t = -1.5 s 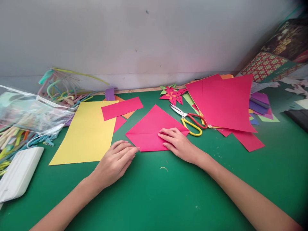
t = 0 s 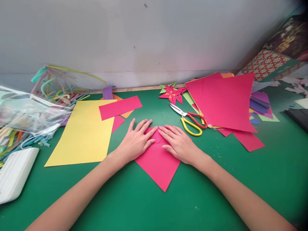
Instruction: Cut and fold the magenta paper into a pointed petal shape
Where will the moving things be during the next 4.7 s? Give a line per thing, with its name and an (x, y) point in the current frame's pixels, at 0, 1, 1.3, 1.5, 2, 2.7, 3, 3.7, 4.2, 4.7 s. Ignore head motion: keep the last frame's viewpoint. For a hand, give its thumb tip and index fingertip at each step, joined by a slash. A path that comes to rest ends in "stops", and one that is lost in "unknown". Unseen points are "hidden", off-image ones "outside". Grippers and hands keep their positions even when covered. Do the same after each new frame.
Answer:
folded magenta paper square: (159, 151) (156, 142) (158, 141) (158, 142) (157, 138) stops
left hand: (154, 139)/(157, 128) (165, 177)/(166, 158) (165, 166)/(166, 151) (161, 178)/(164, 154) (155, 154)/(159, 150) (154, 131)/(158, 130) stops
right hand: (163, 145)/(159, 131) (168, 137)/(165, 125) (171, 171)/(161, 147) (171, 157)/(161, 153) (165, 154)/(165, 155) (171, 150)/(157, 147) (164, 151)/(158, 143) (164, 156)/(157, 146) stops

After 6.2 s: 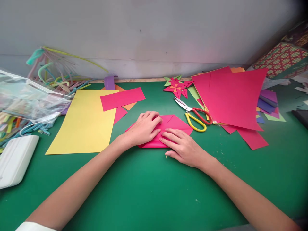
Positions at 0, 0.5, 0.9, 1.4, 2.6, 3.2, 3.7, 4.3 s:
right hand: (165, 153)/(160, 140) (165, 153)/(160, 140) (166, 153)/(160, 141) (169, 170)/(161, 154) (187, 165)/(178, 153) (158, 158)/(156, 145) (150, 178)/(146, 151) (147, 171)/(143, 153)

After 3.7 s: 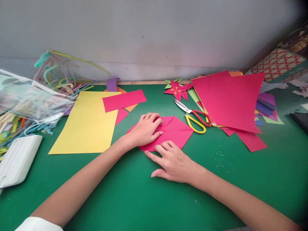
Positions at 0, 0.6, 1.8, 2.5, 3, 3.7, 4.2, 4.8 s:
right hand: (151, 178)/(147, 152) (147, 171)/(144, 154) (183, 164)/(178, 154) (172, 174)/(163, 159) (151, 185)/(146, 155) (155, 165)/(151, 147) (150, 172)/(142, 158) (150, 181)/(147, 162)

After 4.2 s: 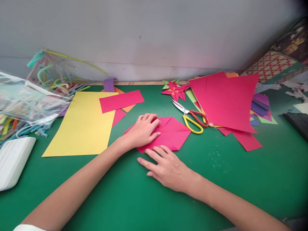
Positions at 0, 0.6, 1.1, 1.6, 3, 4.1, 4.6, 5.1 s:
right hand: (148, 173)/(140, 160) (148, 183)/(144, 163) (148, 180)/(146, 158) (164, 167)/(157, 149) (153, 173)/(147, 153) (155, 164)/(151, 149) (159, 162)/(153, 151) (160, 177)/(151, 152)

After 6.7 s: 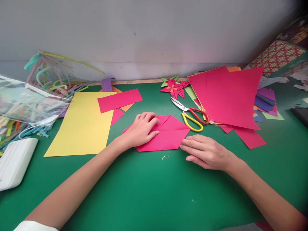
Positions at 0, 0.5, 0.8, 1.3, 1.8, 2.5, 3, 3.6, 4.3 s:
folded magenta paper square: (157, 132) (157, 132) (157, 132) (157, 132) (157, 132) (157, 132) (157, 132) (156, 133) (154, 113)
left hand: (159, 131)/(158, 125) (159, 131)/(158, 125) (158, 131)/(158, 125) (158, 131)/(158, 125) (158, 131)/(158, 125) (158, 131)/(158, 125) (158, 131)/(159, 124) (149, 121)/(151, 116) (147, 115)/(145, 114)
right hand: (187, 158)/(179, 149) (165, 160)/(158, 149) (164, 162)/(155, 151) (160, 159)/(152, 148) (158, 164)/(148, 151) (151, 165)/(140, 152) (160, 145)/(164, 150) (161, 147)/(160, 149) (178, 115)/(182, 109)

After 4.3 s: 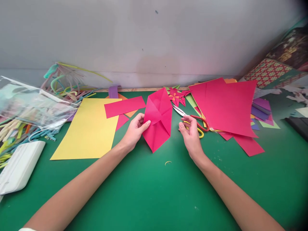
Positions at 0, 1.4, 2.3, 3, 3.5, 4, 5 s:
folded magenta paper square: (158, 120) (169, 133) (167, 150) (163, 140) (157, 134) (153, 136) (156, 137)
left hand: (152, 121)/(149, 121) (154, 139)/(162, 143) (162, 142)/(161, 143) (158, 134)/(162, 130) (152, 127)/(152, 130) (151, 123)/(150, 127) (155, 133)/(157, 135)
right hand: (181, 122)/(184, 117) (176, 127)/(176, 129) (168, 142)/(163, 145) (174, 133)/(172, 133) (176, 133)/(170, 128) (173, 139)/(164, 134) (169, 150)/(162, 150)

